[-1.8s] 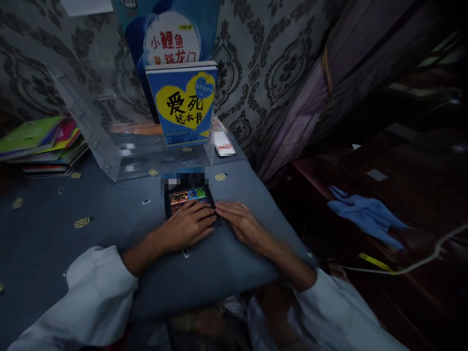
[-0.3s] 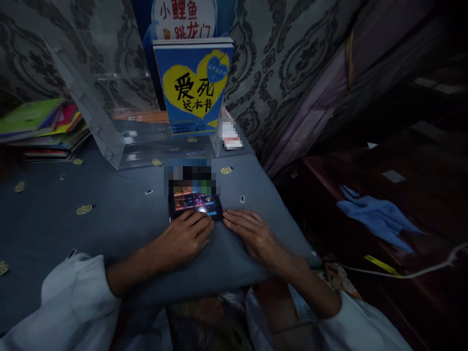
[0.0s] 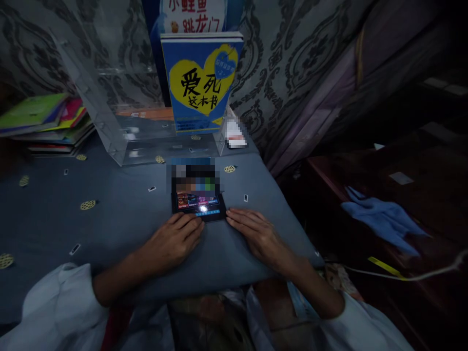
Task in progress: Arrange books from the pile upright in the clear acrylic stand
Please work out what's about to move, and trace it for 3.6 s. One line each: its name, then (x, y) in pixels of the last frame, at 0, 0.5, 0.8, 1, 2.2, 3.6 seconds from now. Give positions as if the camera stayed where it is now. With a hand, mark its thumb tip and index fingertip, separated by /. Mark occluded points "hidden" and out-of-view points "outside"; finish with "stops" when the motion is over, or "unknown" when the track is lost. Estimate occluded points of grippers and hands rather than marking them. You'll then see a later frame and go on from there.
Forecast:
left hand: (201, 236)/(206, 226) (197, 240)/(203, 226) (192, 244)/(202, 226) (194, 245)/(201, 227) (184, 250)/(187, 233) (176, 189)/(180, 185)
right hand: (243, 227)/(222, 220) (227, 237)/(209, 222) (211, 243)/(205, 223) (207, 244)/(202, 223) stops

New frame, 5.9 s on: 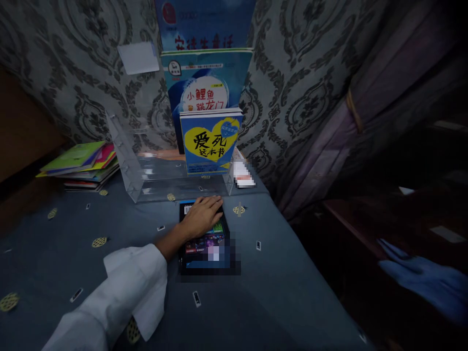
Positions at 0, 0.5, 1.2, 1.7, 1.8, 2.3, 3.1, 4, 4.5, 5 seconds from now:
left hand: (221, 213)/(224, 202) (221, 213)/(224, 203) (220, 214)/(224, 203) (220, 213)/(224, 204) (220, 214)/(224, 205) (225, 235)/(229, 222) (225, 268)/(232, 250) (218, 209)/(222, 204) (201, 219)/(205, 206) (199, 221)/(202, 207)

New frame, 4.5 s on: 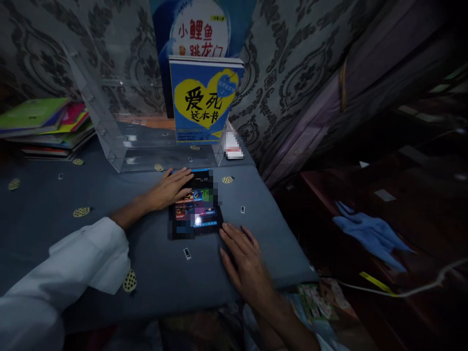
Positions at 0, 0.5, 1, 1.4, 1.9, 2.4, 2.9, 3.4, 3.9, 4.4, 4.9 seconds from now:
blue Earth book with black back cover: (194, 201) (194, 201) (194, 201) (194, 201) (194, 201) (194, 201) (195, 206) (198, 230) (197, 243) (191, 234) (218, 177)
left hand: (191, 188)/(194, 176) (189, 189)/(192, 177) (189, 190)/(194, 179) (191, 195)/(197, 187) (192, 202)/(199, 190) (191, 201)/(200, 193) (192, 206)/(203, 197) (202, 226)/(214, 212) (204, 236)/(218, 223) (200, 212)/(214, 216) (177, 173)/(193, 176)
right hand: (225, 249)/(215, 230) (211, 212)/(206, 200) (206, 182)/(203, 172) (204, 188)/(203, 173) (204, 192)/(203, 175) (207, 213)/(205, 191) (207, 244)/(209, 206) (203, 287)/(207, 246) (207, 291)/(197, 273) (203, 266)/(191, 254) (255, 149)/(249, 163)

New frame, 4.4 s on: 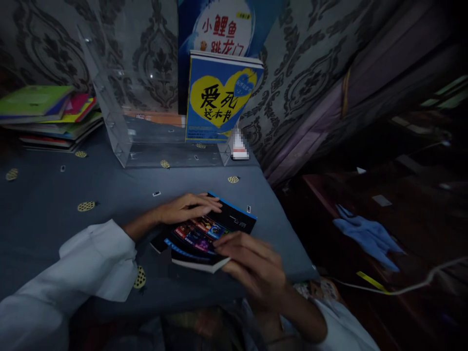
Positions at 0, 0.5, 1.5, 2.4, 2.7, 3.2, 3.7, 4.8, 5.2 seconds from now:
blue Earth book with black back cover: (205, 232) (235, 176) (214, 200) stops
left hand: (212, 211)/(223, 215) (192, 171)/(205, 174) (189, 177)/(187, 164) (191, 182)/(195, 177) (192, 183)/(197, 177) (195, 184)/(202, 178) (203, 185)/(210, 178) (218, 183)/(228, 176) (218, 182)/(227, 176)
right hand: (222, 264)/(210, 252) (275, 149)/(266, 164) (226, 173)/(226, 181) (227, 181)/(222, 179) (228, 181)/(222, 179) (227, 181)/(222, 179) (228, 180)/(222, 177) (232, 179)/(224, 174) (231, 188)/(222, 181)

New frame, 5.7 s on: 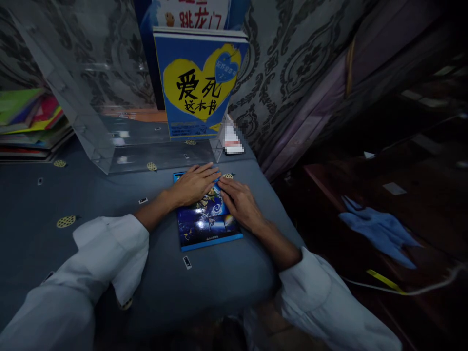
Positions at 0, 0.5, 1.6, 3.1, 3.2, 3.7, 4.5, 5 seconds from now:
left hand: (213, 184)/(220, 175) (216, 190)/(222, 181) (218, 196)/(224, 187) (219, 203)/(227, 193) (219, 202)/(228, 194) (220, 208)/(228, 200) (225, 216)/(232, 205) (228, 224)/(236, 211)
right hand: (221, 193)/(212, 184) (223, 197)/(214, 188) (226, 204)/(215, 193) (231, 219)/(219, 207) (231, 219)/(220, 207) (233, 221)/(221, 210) (236, 227)/(224, 216) (239, 235)/(225, 222)

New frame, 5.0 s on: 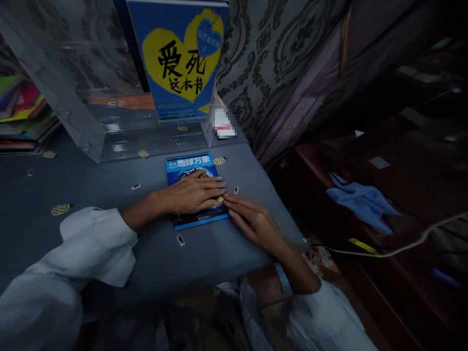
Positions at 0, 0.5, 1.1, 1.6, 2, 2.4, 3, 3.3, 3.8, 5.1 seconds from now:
left hand: (219, 203)/(227, 192) (219, 207)/(229, 195) (219, 214)/(229, 199) (219, 220)/(229, 204) (219, 227)/(230, 211) (220, 234)/(231, 218) (218, 243)/(225, 222) (219, 244)/(224, 222) (216, 250)/(220, 227) (197, 258)/(198, 239)
right hand: (229, 212)/(216, 201) (230, 215)/(218, 205) (232, 219)/(219, 210) (232, 221)/(221, 215) (234, 224)/(224, 220) (234, 228)/(225, 226) (234, 232)/(224, 229) (233, 231)/(225, 229) (225, 237)/(216, 235) (208, 241)/(197, 239)

